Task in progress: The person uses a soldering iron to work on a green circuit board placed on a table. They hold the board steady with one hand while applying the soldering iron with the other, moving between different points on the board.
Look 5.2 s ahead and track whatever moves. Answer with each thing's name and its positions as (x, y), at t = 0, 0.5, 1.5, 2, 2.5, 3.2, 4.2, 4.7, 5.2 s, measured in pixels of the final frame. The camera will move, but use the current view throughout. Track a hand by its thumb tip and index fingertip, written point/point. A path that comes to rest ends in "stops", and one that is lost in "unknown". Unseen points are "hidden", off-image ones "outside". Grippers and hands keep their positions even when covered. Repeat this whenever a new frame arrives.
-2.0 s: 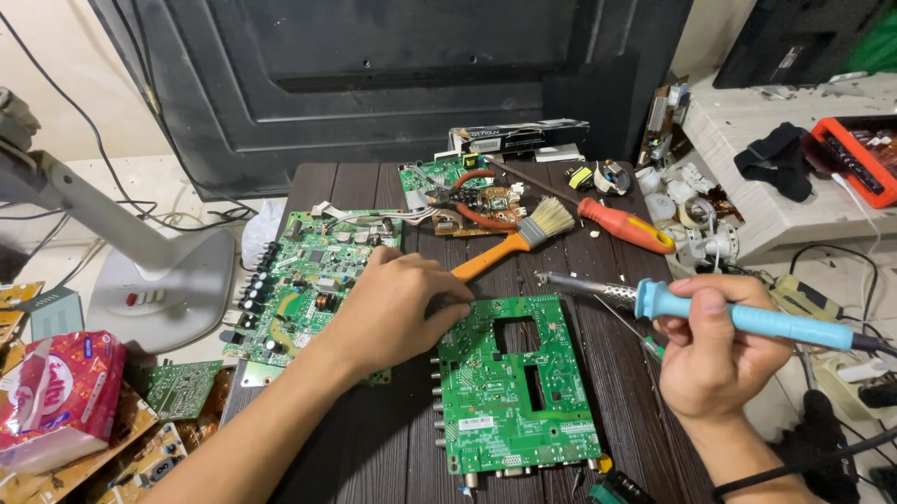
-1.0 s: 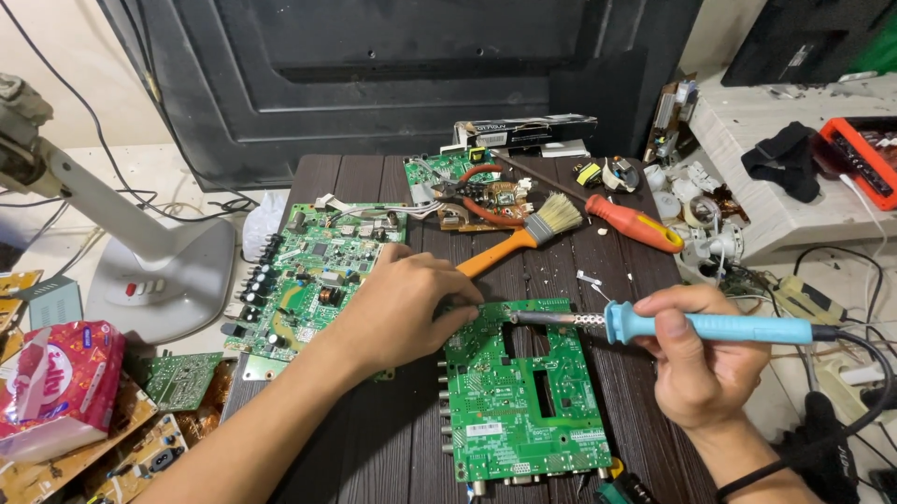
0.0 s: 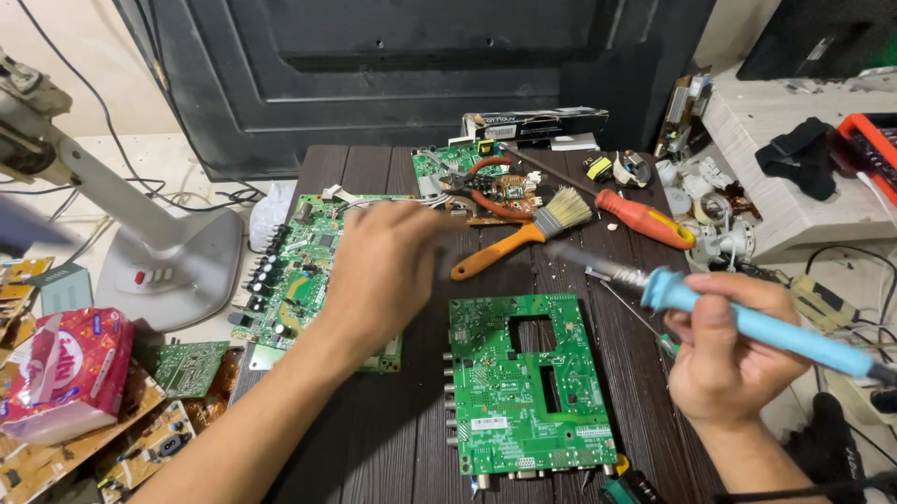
light blue soldering iron: (690, 300) (718, 274) (756, 271) (814, 257) (710, 258) (665, 241) (596, 230) (672, 247) (609, 330)
left hand: (441, 239)/(466, 227) (456, 249)/(460, 244) (409, 240)/(386, 184) (396, 240)/(389, 190) (447, 235)/(442, 175) (505, 284)/(513, 257) (513, 283)/(514, 268) (436, 290)/(446, 286) (435, 310)/(450, 309)
right hand: (709, 297)/(698, 285) (707, 286)/(719, 274) (751, 288)/(743, 278) (799, 282)/(807, 277) (666, 299)/(679, 280) (590, 290)/(639, 272) (530, 282)/(590, 250) (701, 258)/(699, 235) (630, 322)/(613, 322)

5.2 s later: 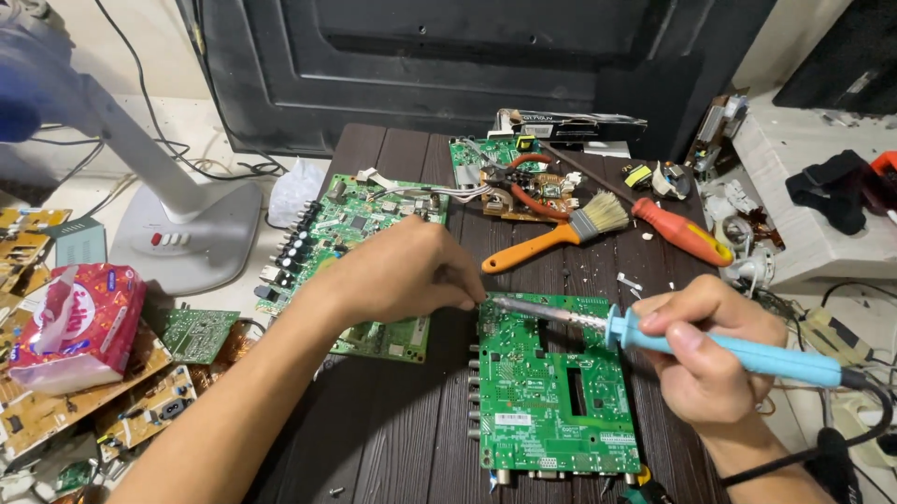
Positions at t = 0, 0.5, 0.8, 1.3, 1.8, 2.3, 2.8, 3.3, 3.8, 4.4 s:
light blue soldering iron: (652, 337) (642, 336) stops
right hand: (677, 331)/(655, 330) (672, 334)/(647, 331) (662, 332)/(638, 332) (657, 331)/(635, 332) (655, 327)/(632, 330) (659, 331)/(636, 331) stops

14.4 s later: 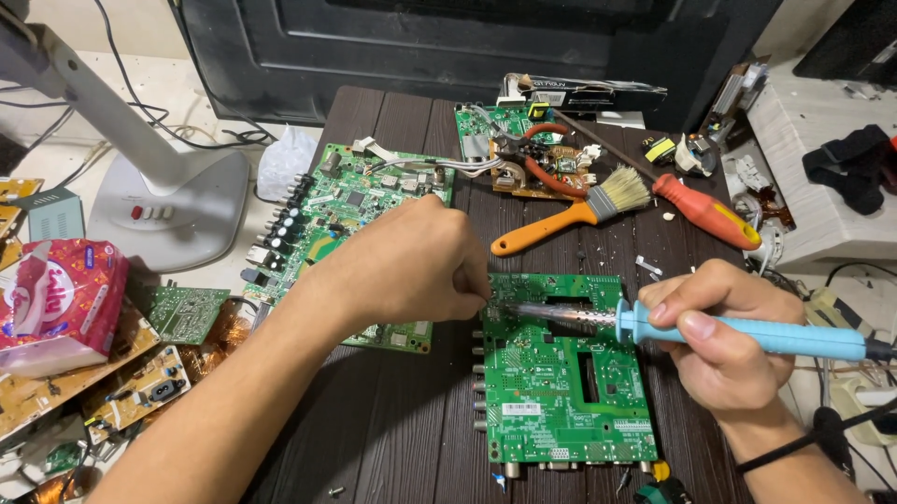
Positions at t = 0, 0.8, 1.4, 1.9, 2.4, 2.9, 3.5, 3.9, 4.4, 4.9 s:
light blue soldering iron: (656, 326) (661, 326) (656, 327) (663, 325) (659, 327) (659, 326) (659, 326) (658, 324) (663, 325) (676, 316)
right hand: (690, 322)/(663, 319) (696, 323)/(667, 319) (689, 322)/(661, 318) (697, 320)/(668, 317) (693, 323)/(664, 319) (694, 321)/(666, 318) (694, 321)/(666, 319) (694, 321)/(666, 319) (697, 322)/(668, 316) (715, 314)/(686, 310)

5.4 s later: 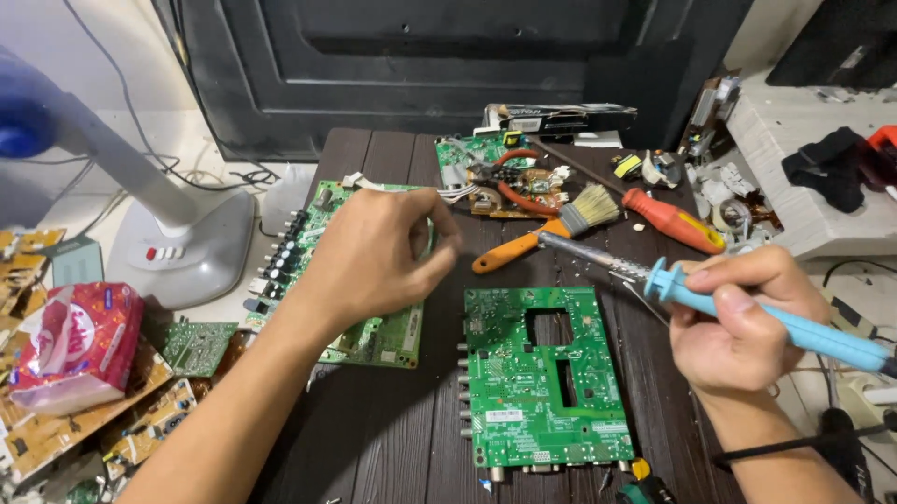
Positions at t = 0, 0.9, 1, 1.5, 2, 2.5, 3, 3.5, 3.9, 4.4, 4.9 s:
light blue soldering iron: (691, 293) (882, 375) (871, 388) (838, 390) (784, 397) (760, 308) (767, 382) (739, 408) (779, 401) (779, 400) (715, 422)
left hand: (444, 247)/(450, 245) (555, 272)/(564, 263) (554, 269)/(563, 268) (572, 244)/(559, 245) (521, 322)/(528, 315) (475, 319)/(489, 325) (496, 345)/(485, 362) (484, 353)/(476, 371) (510, 345)/(497, 364) (523, 316)/(519, 317) (488, 359)/(476, 371)
right hand: (725, 297)/(698, 277) outside outside/(888, 383) (891, 412)/(849, 388) (834, 419)/(801, 405) (772, 314)/(782, 304) (806, 389)/(788, 388) (772, 423)/(746, 404) (809, 412)/(791, 411) (805, 404)/(785, 404) (744, 440)/(718, 424)

